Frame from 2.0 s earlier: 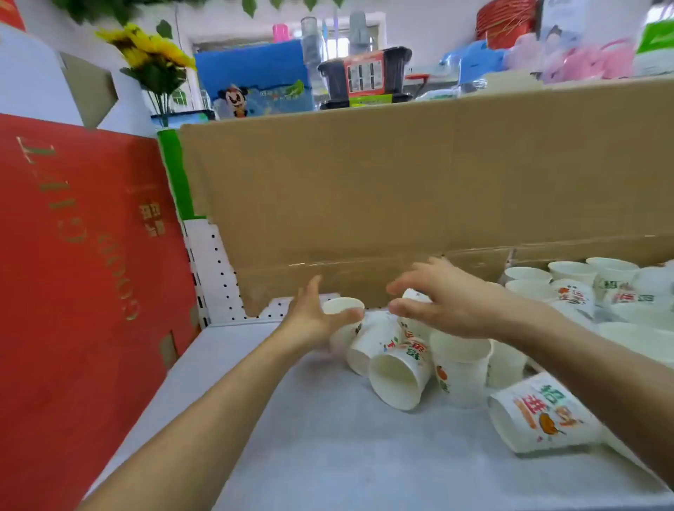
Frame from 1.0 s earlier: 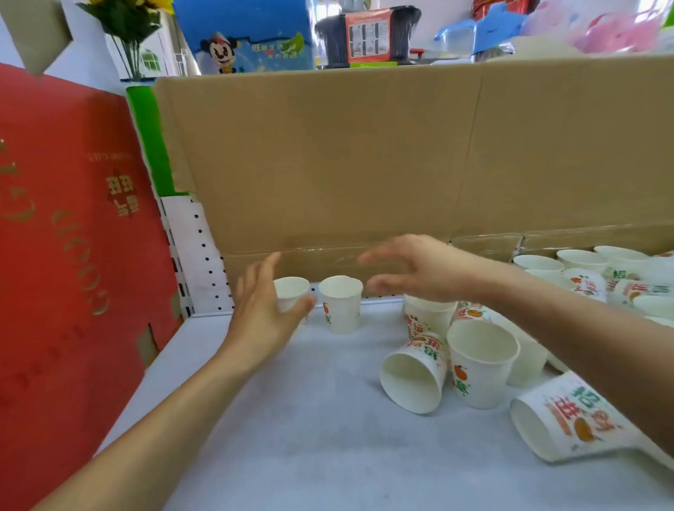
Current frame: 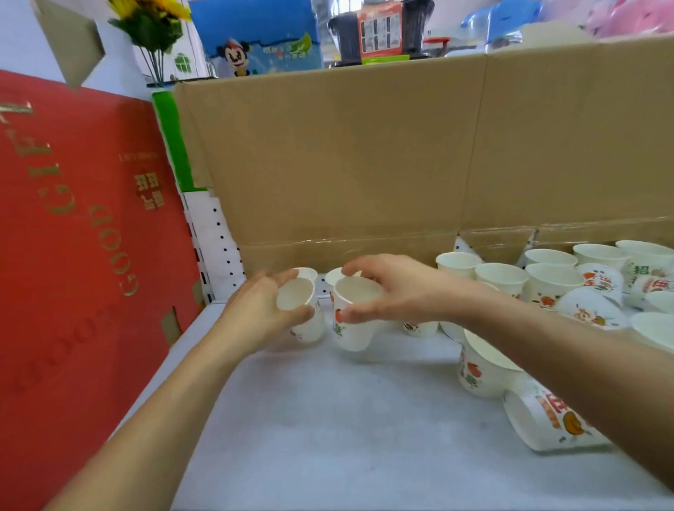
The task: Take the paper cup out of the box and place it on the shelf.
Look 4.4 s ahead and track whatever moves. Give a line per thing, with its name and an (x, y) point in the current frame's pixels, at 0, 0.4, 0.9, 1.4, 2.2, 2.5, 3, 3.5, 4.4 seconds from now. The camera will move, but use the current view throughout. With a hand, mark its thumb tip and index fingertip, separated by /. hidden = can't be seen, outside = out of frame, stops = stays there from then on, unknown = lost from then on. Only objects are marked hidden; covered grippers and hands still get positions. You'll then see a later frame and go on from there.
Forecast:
white printed paper cup: (357, 312) (345, 323) (344, 310) stops
white printed paper cup: (487, 363) (487, 363) (496, 343) (375, 375) (284, 368) (259, 367) stops
white printed paper cup: (553, 417) (553, 417) (582, 431) (492, 390) (382, 372) stops
white printed paper cup: (419, 326) (419, 326) (419, 326) (419, 326) (419, 326) (419, 326) (437, 301) (408, 299) (401, 291)
white printed paper cup: hidden hidden hidden hidden (471, 321) (471, 321) (471, 321) (471, 321) (515, 309)
left hand: (315, 305)/(300, 265) (318, 310)/(301, 272) (532, 366)/(461, 275) (405, 367)/(352, 314) (382, 296)/(350, 238) (454, 291)/(412, 247) (451, 299)/(416, 270) (425, 302)/(409, 260) (561, 311)/(514, 248)
right hand: (340, 313)/(340, 268) (340, 306)/(339, 263) (612, 492)/(525, 365) (501, 418)/(477, 361) (427, 295)/(422, 277) (443, 263)/(434, 265) (407, 268)/(413, 279) (420, 300)/(419, 285) (517, 261)/(515, 257)

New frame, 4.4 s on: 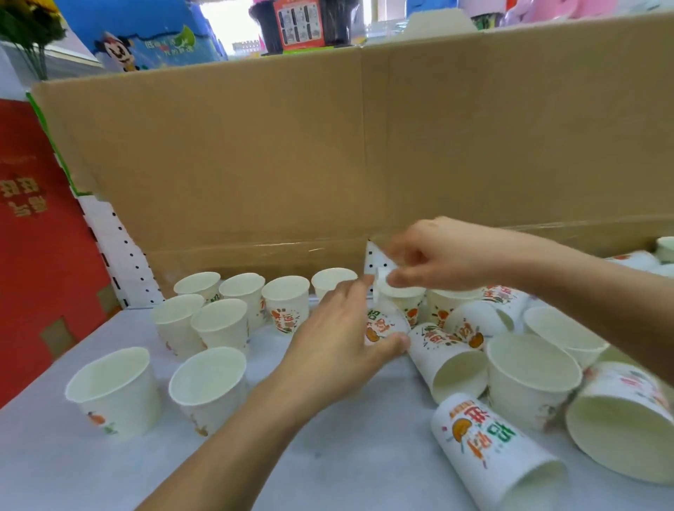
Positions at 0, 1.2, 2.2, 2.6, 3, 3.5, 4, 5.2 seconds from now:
white printed paper cup: (384, 325) (320, 320) (314, 328) stops
white printed paper cup: (447, 361) (372, 310) (371, 324) stops
white printed paper cup: (495, 455) (495, 455) (518, 483) (463, 460) (315, 403) (306, 424) (296, 436) (296, 436)
white printed paper cup: (530, 379) (530, 379) (524, 379) (497, 372) (398, 429) (386, 434) (403, 415) (403, 415)
white printed paper cup: (621, 419) (621, 419) (621, 419) (621, 419) (621, 419) (621, 419) (621, 419) (495, 407)
left hand: (413, 330)/(381, 259) (344, 342)/(301, 310) outside/(593, 438) (523, 481)/(483, 417) (296, 361)/(303, 396) (353, 417)/(328, 342) (516, 348)/(447, 289) (582, 473)/(492, 359)
right hand: (379, 274)/(385, 268) (375, 331)/(363, 285) (502, 405)/(467, 314) (470, 394)/(455, 301) (366, 446)/(352, 347) (372, 456)/(368, 337) outside/(615, 384) (632, 437)/(621, 310)

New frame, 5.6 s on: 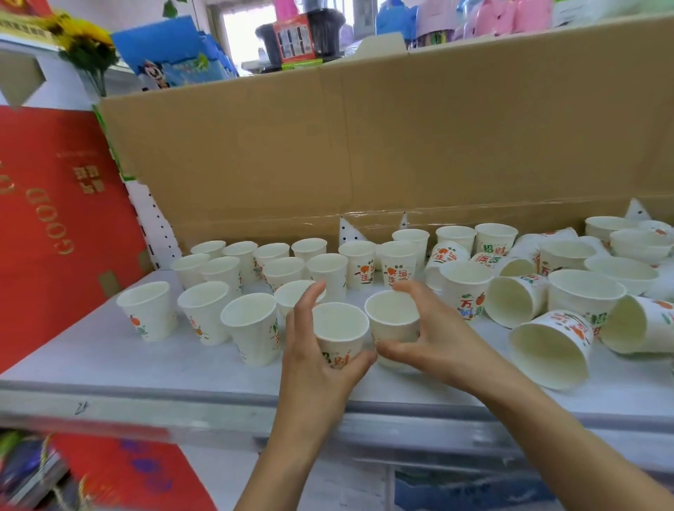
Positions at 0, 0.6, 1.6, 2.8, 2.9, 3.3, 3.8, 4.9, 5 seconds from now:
white printed paper cup: (339, 335) (306, 336) (306, 336) (306, 336) (306, 336) (306, 336) (306, 336) hidden hidden
white printed paper cup: (394, 325) (405, 313) (405, 313) hidden hidden hidden hidden hidden hidden
white printed paper cup: (552, 348) (552, 348) (492, 333) (371, 340) stops
white printed paper cup: (584, 300) (584, 300) (598, 333) (495, 321) stops
white printed paper cup: (464, 289) (464, 289) (464, 289) (397, 278) (388, 282) (388, 282) (388, 282) hidden hidden
white printed paper cup: (444, 261) (444, 261) (444, 261) (442, 262) (439, 265) (432, 276) (430, 255) (525, 248) (525, 248)
white printed paper cup: hidden hidden hidden (378, 229) (374, 230) (360, 234) (363, 230) (368, 235) (368, 235)
white printed paper cup: (516, 298) (516, 298) (516, 298) (516, 298) (516, 298) (516, 298) hidden (502, 267) (499, 263)
left hand: (376, 356)/(330, 282) (489, 352)/(423, 275) (555, 349)/(520, 289) (421, 286)/(408, 258) (419, 239)/(398, 237) (359, 228)/(346, 233) (367, 216)/(373, 209) (501, 249)/(501, 248) (489, 239)/(492, 244)
right hand: (375, 341)/(388, 279) (567, 321)/(557, 258) (593, 361)/(530, 289) (439, 242)/(466, 239) (438, 248)/(460, 244) (417, 257)/(443, 256) (425, 257)/(432, 257) (563, 256)/(540, 231) (563, 262)/(538, 236)

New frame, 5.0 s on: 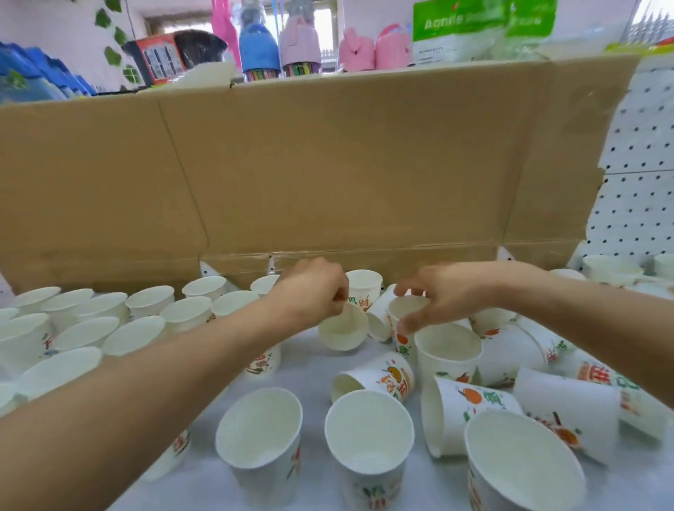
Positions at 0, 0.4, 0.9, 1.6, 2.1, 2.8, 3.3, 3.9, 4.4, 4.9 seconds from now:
white printed paper cup: (370, 445) (370, 445) (370, 445) (370, 445) (370, 445) (370, 445) (370, 445) (370, 445) (370, 445) (356, 435)
white printed paper cup: (343, 325) (315, 330) (249, 347) (249, 347) (249, 347) (249, 347) (249, 347) (249, 347) hidden hidden
white printed paper cup: (373, 379) (373, 379) (376, 381) (346, 325) (247, 257) (213, 241) (239, 247) (363, 313) (356, 348) (356, 348)
white printed paper cup: (382, 314) (382, 314) (381, 316) (391, 306) (312, 332) (312, 332) (312, 332) (313, 333) (317, 323) (317, 323)
white printed paper cup: hidden (324, 287) (324, 287) (321, 290) (319, 292) (337, 307) (308, 290) (315, 288) stops
white printed paper cup: (522, 466) (522, 466) (522, 466) (522, 466) (522, 466) (522, 466) (522, 466) (522, 466) (522, 466) (513, 502)
left hand: (334, 297)/(341, 300) (314, 291)/(320, 287) (417, 361)/(390, 336) (358, 325)/(352, 291) (236, 251)/(242, 262) (182, 255)/(224, 252) (240, 268)/(250, 255) (317, 351)/(323, 287) (352, 325)/(341, 283) (386, 477)/(367, 426)
right hand: (395, 330)/(390, 293) (405, 325)/(395, 295) (382, 301)/(397, 290) (391, 293)/(373, 282) (318, 279)/(329, 281) (312, 304)/(324, 298) (313, 287)/(312, 287) (349, 327)/(324, 283) (385, 329)/(354, 288) outside

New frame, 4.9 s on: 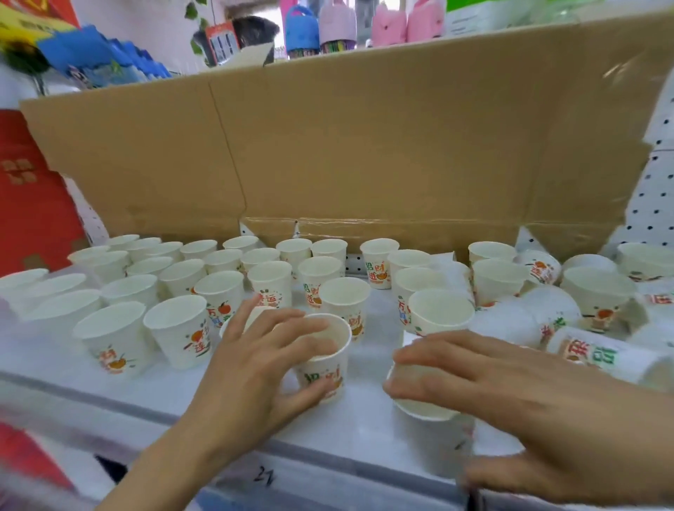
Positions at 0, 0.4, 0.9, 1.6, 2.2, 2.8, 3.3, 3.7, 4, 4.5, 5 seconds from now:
white printed paper cup: (321, 353) (294, 322) (283, 309) (283, 309) hidden hidden hidden hidden hidden hidden hidden
white printed paper cup: (432, 416) (353, 362) (346, 339) (301, 342) stops
white printed paper cup: (420, 358) (411, 353) (398, 347) (406, 369) (389, 352) (382, 349) stops
white printed paper cup: (534, 375) (534, 375) (534, 375) (534, 375) (524, 372) (667, 427) (659, 414) stops
white printed paper cup: hidden hidden hidden (470, 335) (470, 335) (459, 334) (491, 343) (511, 408) (501, 387) stops
white printed paper cup: hidden hidden (518, 323) (518, 323) (518, 323) (518, 323) (518, 323) (518, 323) (527, 325) (520, 300) (481, 320)
white printed paper cup: hidden hidden (571, 311) (571, 311) (571, 311) (571, 311) (571, 311) (576, 306) (558, 311) (558, 287) (525, 270)
left hand: (338, 386)/(337, 353) (302, 337)/(302, 310) (355, 374)/(363, 353) (487, 438)/(361, 295) (416, 378)/(395, 315) (497, 355)/(466, 295) (569, 361)/(520, 301) outside/(584, 310) (591, 329)/(526, 291) (564, 320)/(539, 277) (527, 335)/(493, 281)
right hand: (448, 495)/(380, 403) (339, 375)/(318, 325) (377, 365)/(379, 311) (382, 411)/(419, 315) (541, 427)/(536, 337) outside/(607, 339) outside/(653, 309) (603, 299)/(556, 277) (606, 331)/(537, 293) (617, 315)/(566, 264) (558, 272)/(533, 257)

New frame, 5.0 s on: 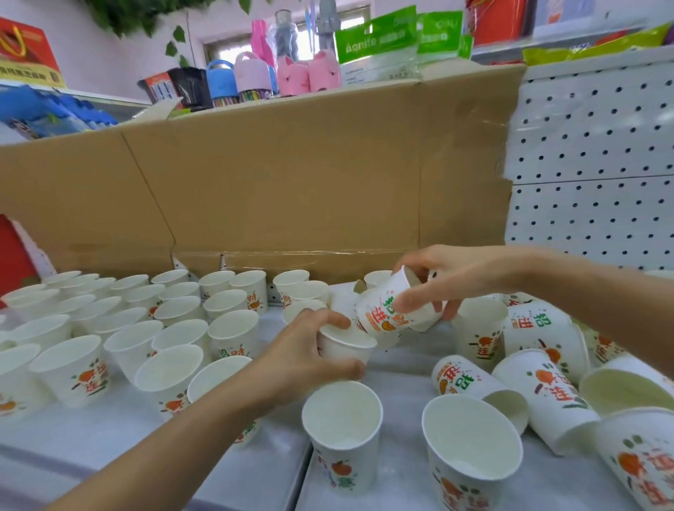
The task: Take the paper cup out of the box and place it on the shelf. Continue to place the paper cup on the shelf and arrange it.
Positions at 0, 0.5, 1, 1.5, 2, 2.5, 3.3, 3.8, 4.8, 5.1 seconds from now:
white printed paper cup: (471, 451) (471, 451) (471, 451) (471, 451) (471, 451) (471, 451) (471, 451) (471, 451) (389, 405) (361, 387)
white printed paper cup: (343, 432) (343, 432) (343, 432) (343, 432) (343, 432) (343, 432) (343, 432) (343, 432) (289, 396) (312, 408)
white printed paper cup: (390, 301) (410, 350) (410, 350) (410, 350) (410, 350) (410, 350) (410, 350) (410, 350) (410, 350) hidden
white printed paper cup: (302, 312) (297, 321) (291, 331) (277, 329) (282, 337) stops
white printed paper cup: (379, 279) (379, 279) (367, 283) (334, 294) (349, 288) (349, 291) hidden hidden hidden hidden
white printed paper cup: (346, 309) (346, 309) (346, 309) (346, 309) (345, 321) (328, 330) hidden hidden (347, 318) (347, 318)
white printed paper cup: (429, 300) (429, 300) (429, 300) (429, 300) (429, 300) (429, 300) (437, 304) (431, 298) (459, 313) (459, 313)
white printed paper cup: (548, 400) (548, 400) (548, 400) (548, 400) (548, 400) (548, 400) (548, 400) (548, 400) (549, 400) (535, 389)
left hand: (367, 366)/(352, 315) (327, 356)/(340, 325) (292, 301)/(312, 292) (280, 315)/(296, 290) (357, 304)/(336, 295) (347, 311)/(350, 292) (416, 317)/(418, 301) (429, 319)/(434, 303) (457, 434)/(439, 364) (448, 407)/(446, 400)
right hand: (393, 307)/(390, 291) (377, 343)/(384, 317) (357, 275)/(348, 282) (356, 282)/(342, 286) (358, 271)/(368, 269) (412, 253)/(409, 259) (422, 303)/(427, 271) (435, 293)/(426, 286) (530, 391)/(552, 379) (557, 392)/(565, 387)

